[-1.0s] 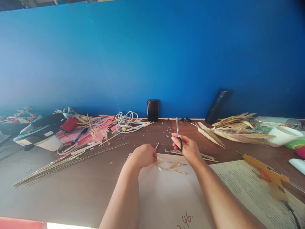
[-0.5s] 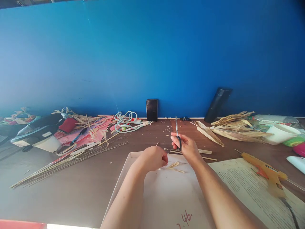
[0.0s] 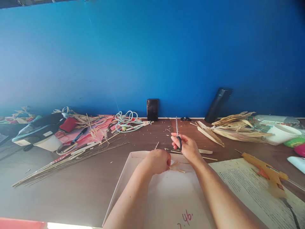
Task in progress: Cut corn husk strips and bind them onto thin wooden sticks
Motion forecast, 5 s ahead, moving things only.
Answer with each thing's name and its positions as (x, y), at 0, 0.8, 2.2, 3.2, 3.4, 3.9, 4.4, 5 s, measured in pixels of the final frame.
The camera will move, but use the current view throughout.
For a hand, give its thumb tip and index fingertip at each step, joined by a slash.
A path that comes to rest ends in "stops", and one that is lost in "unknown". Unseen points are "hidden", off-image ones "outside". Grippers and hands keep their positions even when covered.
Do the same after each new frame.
black-handled scissors: (178, 136) (185, 133) (181, 133) (181, 134) (181, 134) (181, 133) (181, 133) (170, 142)
small corn husk strip: (173, 165) (169, 136) (174, 138) (171, 139) (170, 138) (173, 138) (170, 145) (160, 136)
left hand: (166, 168)/(170, 167) (167, 143)/(166, 145) (172, 144)/(172, 143) (168, 141)/(171, 142) (167, 140)/(170, 141) (171, 140)/(172, 141) (173, 140)/(171, 143) (161, 132)/(162, 134)
right hand: (172, 137)/(171, 135) (178, 133)/(178, 129) (173, 137)/(174, 130) (173, 135)/(174, 129) (173, 135)/(173, 129) (173, 137)/(174, 129) (173, 138)/(173, 130) (166, 147)/(162, 142)

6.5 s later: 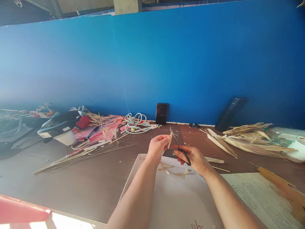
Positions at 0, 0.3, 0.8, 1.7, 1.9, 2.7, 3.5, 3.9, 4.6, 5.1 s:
black-handled scissors: (179, 148) (179, 147) (179, 148) (189, 141) (193, 140) (191, 140) (178, 147) stops
small corn husk strip: (170, 141) (170, 142) (170, 141) (175, 146) (177, 148) (179, 146) (169, 140) stops
left hand: (172, 137)/(172, 138) (172, 137)/(172, 139) (172, 137)/(172, 139) (176, 141)/(177, 144) (179, 144)/(180, 146) (181, 147)/(180, 148) (171, 137)/(170, 139) stops
right hand: (176, 152)/(172, 146) (175, 152)/(171, 147) (176, 153)/(171, 147) (181, 144)/(181, 134) (184, 144)/(185, 131) (183, 144)/(182, 134) (175, 150)/(170, 145) stops

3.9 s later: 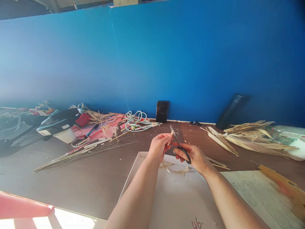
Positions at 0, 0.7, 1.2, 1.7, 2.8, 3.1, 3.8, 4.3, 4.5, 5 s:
black-handled scissors: (179, 146) (179, 146) (179, 146) (183, 141) (188, 140) (190, 139) (179, 145) stops
small corn husk strip: (171, 138) (170, 139) (171, 139) (172, 139) (175, 140) (182, 143) (172, 140) stops
left hand: (172, 135)/(172, 136) (172, 135)/(171, 137) (172, 135)/(172, 137) (173, 135)/(173, 137) (180, 143)/(179, 145) (180, 144)/(179, 145) (173, 135)/(173, 138) stops
right hand: (176, 150)/(171, 143) (175, 150)/(171, 144) (175, 150)/(171, 144) (177, 146)/(175, 139) (181, 145)/(179, 136) (182, 144)/(182, 135) (176, 150)/(171, 144) stops

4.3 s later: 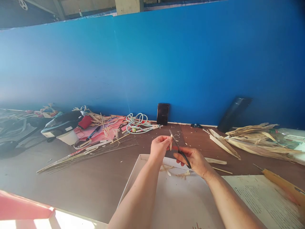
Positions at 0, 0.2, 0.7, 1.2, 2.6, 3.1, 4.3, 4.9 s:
black-handled scissors: (179, 149) (179, 150) (179, 149) (179, 149) (193, 140) (191, 141) (179, 149) (180, 149)
small corn husk strip: (171, 143) (171, 143) (171, 143) (171, 143) (180, 151) (179, 144) (173, 142) (173, 142)
left hand: (172, 137)/(172, 140) (172, 137)/(172, 140) (172, 137)/(172, 140) (172, 137)/(172, 139) (184, 146)/(183, 144) (181, 145)/(178, 146) (173, 137)/(172, 139) (173, 137)/(172, 139)
right hand: (176, 155)/(171, 148) (176, 155)/(171, 148) (175, 154)/(172, 149) (175, 154)/(172, 148) (185, 145)/(184, 135) (183, 144)/(181, 137) (175, 153)/(171, 148) (175, 153)/(171, 147)

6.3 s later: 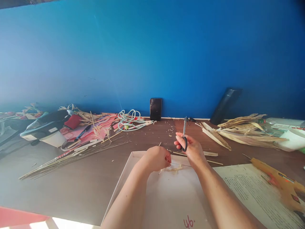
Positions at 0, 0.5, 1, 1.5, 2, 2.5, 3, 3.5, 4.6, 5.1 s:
black-handled scissors: (184, 135) (183, 137) (184, 135) (188, 134) (186, 135) (184, 135) (185, 135) (185, 135) (177, 139) (171, 144)
small corn husk strip: (175, 169) (175, 169) (175, 170) (174, 140) (176, 141) (174, 140) (175, 142) (175, 141) (165, 137) (163, 136)
left hand: (167, 164)/(170, 166) (169, 168)/(171, 169) (167, 168)/(171, 170) (173, 145)/(171, 146) (177, 146)/(173, 147) (177, 142)/(173, 144) (176, 143)/(173, 146) (175, 143)/(172, 143) (166, 134)/(165, 137) (164, 132)/(164, 135)
right hand: (177, 136)/(176, 134) (176, 137)/(175, 134) (177, 137)/(176, 134) (180, 136)/(180, 130) (178, 137)/(178, 129) (175, 139)/(175, 131) (177, 139)/(177, 131) (176, 139)/(177, 131) (172, 142)/(169, 136) (168, 148)/(163, 143)

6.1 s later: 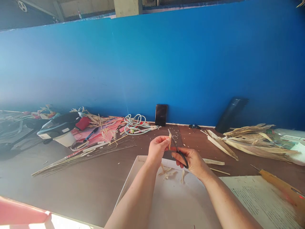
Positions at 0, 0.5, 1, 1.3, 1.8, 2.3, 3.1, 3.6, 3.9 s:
black-handled scissors: (177, 149) (190, 142) (191, 142) (191, 142) (191, 142) (177, 149) stops
small corn husk strip: (170, 141) (176, 141) (180, 147) (183, 148) (180, 147) (169, 141) stops
left hand: (170, 137)/(170, 140) (177, 142)/(176, 142) (181, 148)/(179, 149) (180, 151)/(179, 148) (177, 149)/(179, 149) (169, 137)/(170, 140) stops
right hand: (174, 154)/(170, 148) (182, 144)/(182, 136) (183, 144)/(182, 136) (182, 146)/(183, 137) (183, 144)/(183, 137) (174, 153)/(169, 148) (173, 156)/(169, 150) stops

